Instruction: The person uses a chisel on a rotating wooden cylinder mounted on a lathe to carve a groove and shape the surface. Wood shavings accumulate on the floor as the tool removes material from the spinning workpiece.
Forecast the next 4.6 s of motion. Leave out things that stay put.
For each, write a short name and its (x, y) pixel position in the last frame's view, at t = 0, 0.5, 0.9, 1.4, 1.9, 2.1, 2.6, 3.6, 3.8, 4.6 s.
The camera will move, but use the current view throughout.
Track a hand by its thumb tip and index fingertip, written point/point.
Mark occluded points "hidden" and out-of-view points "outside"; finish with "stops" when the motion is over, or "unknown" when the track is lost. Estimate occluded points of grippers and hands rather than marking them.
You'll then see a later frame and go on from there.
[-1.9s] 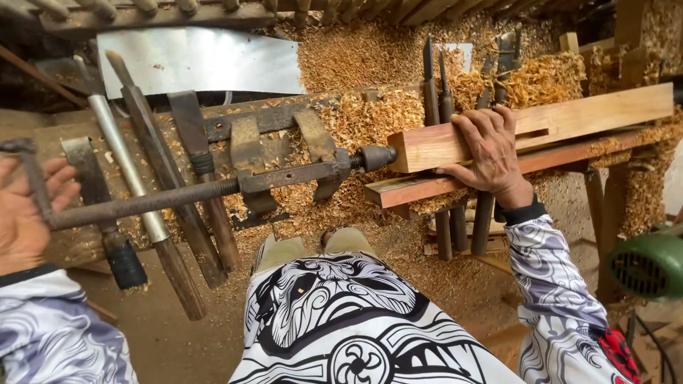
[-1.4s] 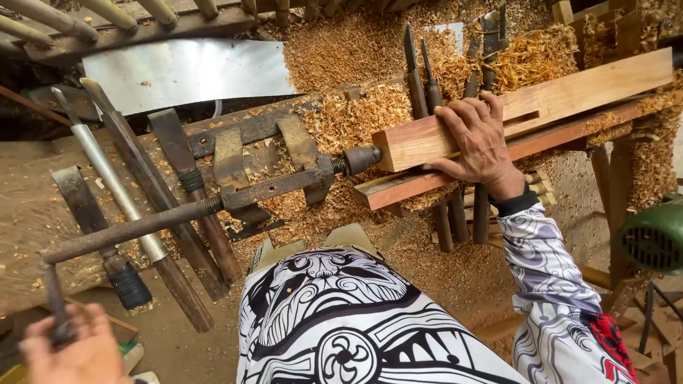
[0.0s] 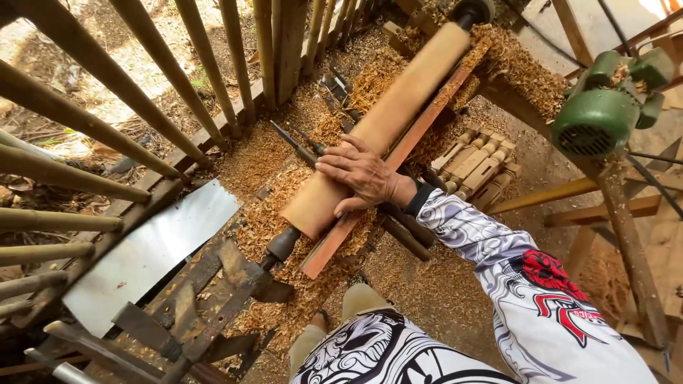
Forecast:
wooden workpiece: (382, 126) (385, 120) (383, 117) (380, 107) stops
long wooden-handled chisel: (391, 227) (391, 227) (391, 227) (391, 227) (391, 227) (391, 227) (391, 227) (395, 219) (416, 250) (455, 252)
right hand: (334, 215)/(318, 161) (331, 210)/(317, 157) (333, 201)/(327, 157) outside/(216, 377) outside outside outside (425, 242)/(420, 243) (488, 302)/(484, 303) (513, 311)/(492, 295)

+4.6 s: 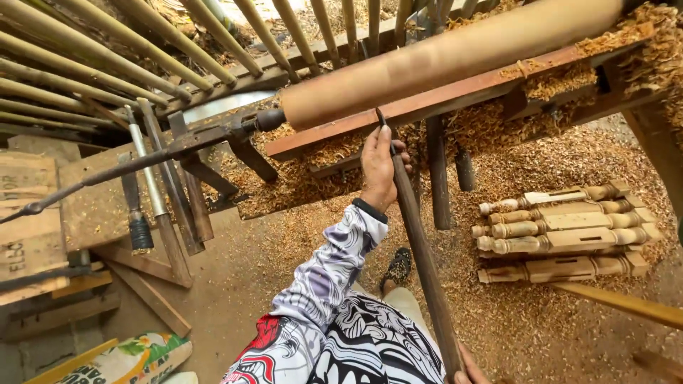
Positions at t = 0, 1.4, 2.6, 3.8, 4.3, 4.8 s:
left hand: (384, 129)/(389, 126) (377, 122)/(388, 129) (374, 124)/(389, 125) (387, 117)/(395, 127) stops

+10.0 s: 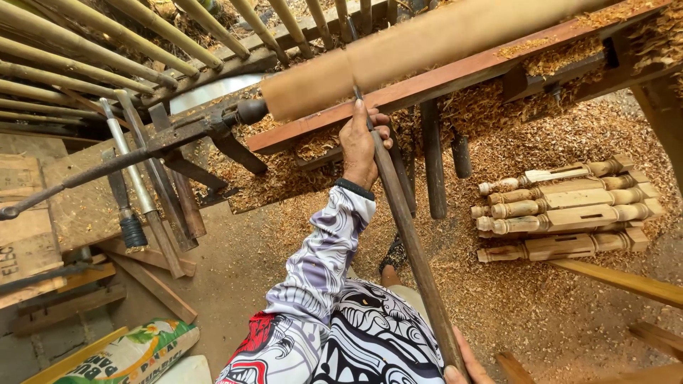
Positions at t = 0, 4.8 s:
left hand: (356, 102)/(375, 111) (371, 103)/(384, 116)

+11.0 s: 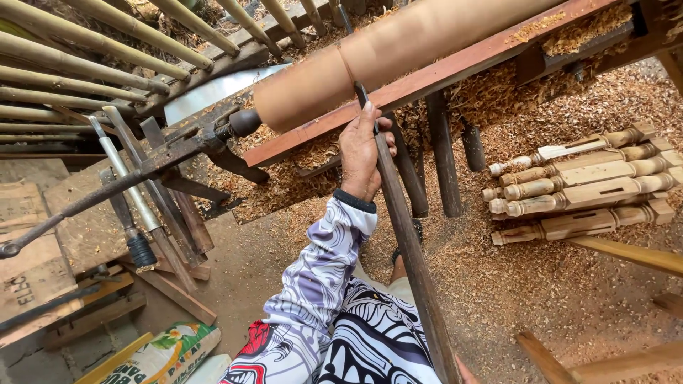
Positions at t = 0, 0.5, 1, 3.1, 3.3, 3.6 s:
long wooden-handled chisel: (408, 243) (408, 242) (409, 241) (375, 259) (385, 258) (378, 258)
left hand: (367, 105)/(380, 115) (366, 103)/(380, 112) (355, 106)/(375, 110) (318, 136)/(330, 133) (318, 141)/(329, 137) (310, 135)/(323, 136)

